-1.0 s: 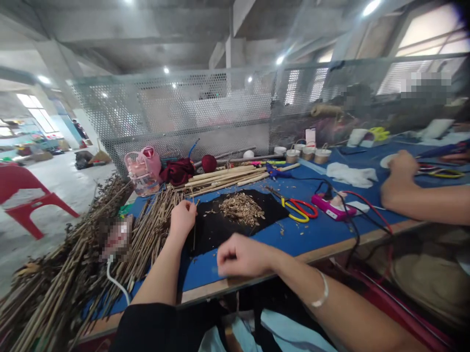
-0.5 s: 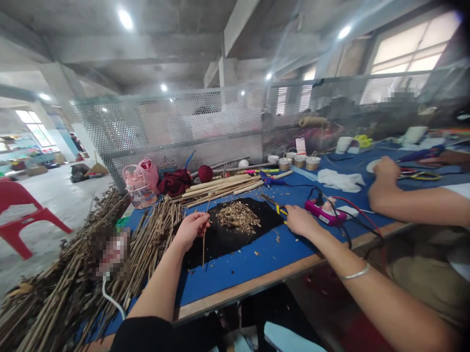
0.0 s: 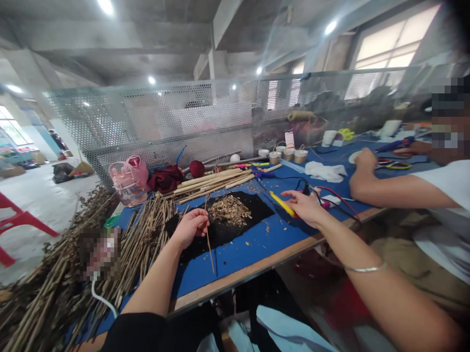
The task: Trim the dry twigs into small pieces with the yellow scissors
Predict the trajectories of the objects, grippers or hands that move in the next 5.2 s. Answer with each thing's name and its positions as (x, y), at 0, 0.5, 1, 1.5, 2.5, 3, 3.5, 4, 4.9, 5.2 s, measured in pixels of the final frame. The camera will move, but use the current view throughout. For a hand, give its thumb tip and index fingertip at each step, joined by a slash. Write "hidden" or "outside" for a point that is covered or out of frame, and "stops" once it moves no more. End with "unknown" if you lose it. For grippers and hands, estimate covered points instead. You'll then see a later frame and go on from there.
yellow and red handled scissors: (282, 202) (232, 181) (229, 193) (228, 194) (246, 174) (256, 172) (251, 176) (246, 180) (242, 182) (241, 182)
thin dry twig: (209, 238) (214, 227) (222, 238) (224, 238) (251, 221) (269, 208) (264, 218) (262, 224) (259, 224) (258, 225)
left hand: (209, 218)/(207, 216) (214, 198)/(211, 201) (224, 212)/(219, 217) (221, 211)/(216, 216) (222, 209)/(222, 210) (244, 218)/(244, 216) (189, 238)/(189, 225) (175, 228)/(171, 222) (177, 209)/(175, 209) (198, 213)/(199, 207)
right hand: (279, 202)/(279, 196) (222, 180)/(222, 175) (220, 196)/(217, 189) (216, 198)/(218, 192) (236, 182)/(234, 172) (248, 176)/(246, 167) (243, 180)/(240, 172) (238, 184)/(235, 176) (234, 188)/(232, 179) (234, 188)/(231, 180)

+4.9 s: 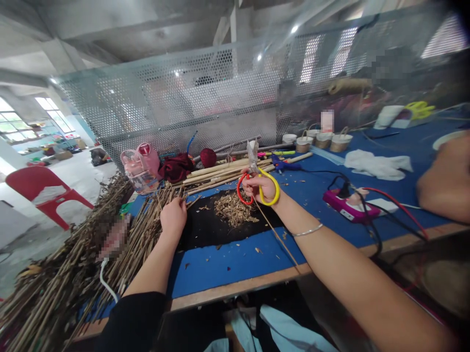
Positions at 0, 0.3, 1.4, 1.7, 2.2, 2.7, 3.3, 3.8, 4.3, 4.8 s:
yellow and red handled scissors: (256, 178) (255, 178) (247, 184) (238, 187) (235, 207) (233, 209) stops
thin dry twig: (273, 230) (273, 230) (255, 243) (240, 250) (241, 244) (243, 239) (243, 238) (242, 238) stops
left hand: (183, 202)/(182, 201) (204, 209)/(206, 201) (219, 195)/(220, 199) (232, 206)/(233, 213) (222, 203)/(224, 206) (224, 205)/(227, 209) (224, 204)/(227, 207) (223, 205)/(226, 209) stops
right hand: (246, 183)/(244, 173) (246, 184)/(243, 173) (235, 189)/(234, 178) (226, 195)/(226, 185) (228, 227)/(225, 198) (223, 226)/(223, 199) (224, 230)/(223, 198) (223, 226)/(223, 202) (224, 232)/(223, 200) (223, 228)/(223, 201)

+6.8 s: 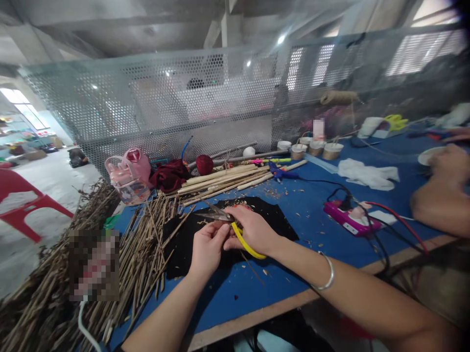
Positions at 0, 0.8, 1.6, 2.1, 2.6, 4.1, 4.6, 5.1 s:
yellow and red handled scissors: (234, 226) (233, 224) (231, 226) (232, 225) (232, 225) (249, 204) (249, 207) (252, 203)
thin dry twig: (239, 248) (226, 235) (225, 235) (226, 236) (228, 237) (216, 248) (216, 247) (208, 243)
left hand: (229, 225)/(232, 224) (227, 222)/(230, 227) (225, 223)/(227, 226) (228, 225)/(230, 225) (226, 225)/(229, 223) (210, 215)/(215, 227) (214, 216)/(215, 224) (204, 217)/(212, 228)
right hand: (223, 250)/(224, 213) (225, 251)/(224, 214) (222, 250)/(224, 214) (224, 252)/(224, 213) (225, 249)/(225, 214) (245, 213)/(239, 206) (240, 218)/(234, 214) (243, 210)/(238, 210)

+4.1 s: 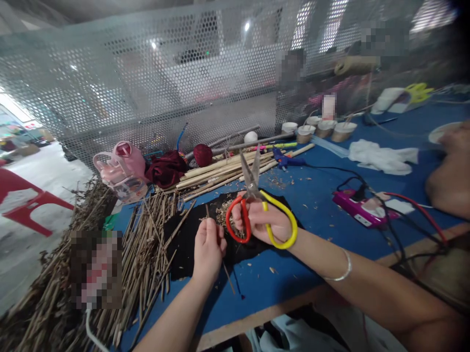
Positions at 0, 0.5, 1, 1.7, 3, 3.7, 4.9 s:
yellow and red handled scissors: (256, 206) (256, 209) (258, 203) (237, 222) (236, 227) stops
thin dry twig: (220, 252) (221, 253) (211, 247) (230, 244) (237, 247) (238, 247) (233, 247)
left hand: (212, 217)/(218, 228) (216, 219)/(217, 226) (205, 220)/(214, 230) (225, 225)/(226, 227) (226, 229)/(229, 231) (225, 227)/(229, 229) (222, 224)/(226, 230)
right hand: (251, 217)/(244, 208) (246, 223)/(238, 216) (248, 214)/(243, 210) (229, 238)/(237, 217) (227, 246)/(237, 222) (227, 249)/(237, 226) (226, 249)/(236, 226)

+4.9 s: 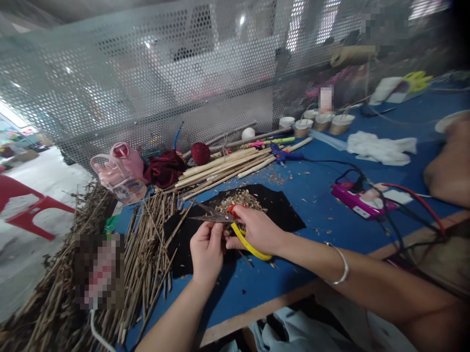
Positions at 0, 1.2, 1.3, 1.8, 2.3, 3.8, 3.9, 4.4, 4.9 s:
yellow and red handled scissors: (234, 226) (224, 218) (227, 217) stops
thin dry twig: (232, 243) (221, 233) (222, 235) (224, 243) (225, 240) (224, 240) (224, 240) (221, 236) (226, 234)
left hand: (221, 222)/(225, 227) (217, 221)/(224, 223) (219, 221)/(226, 226) (219, 223)/(226, 230) (219, 221)/(225, 230) (217, 220)/(220, 223) (217, 220)/(219, 223) (214, 218)/(217, 221) (222, 221)/(226, 220)
right hand: (225, 246)/(235, 223) (219, 240)/(225, 215) (221, 240)/(228, 216) (222, 239)/(228, 214) (222, 237)/(231, 219) (221, 237)/(231, 217) (220, 237)/(232, 219) (222, 240)/(229, 216) (220, 235)/(229, 213)

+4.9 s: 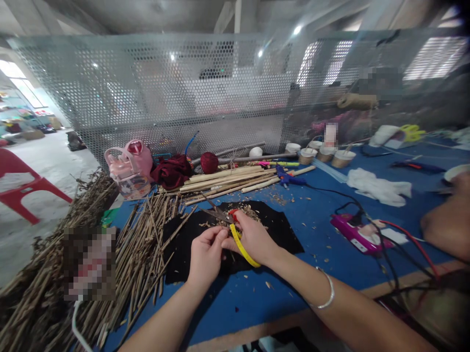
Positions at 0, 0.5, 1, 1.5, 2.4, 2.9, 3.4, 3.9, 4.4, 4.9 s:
thin dry twig: (228, 244) (227, 245) (227, 243) (226, 241) (224, 239) (223, 237) (224, 238) (221, 235) stops

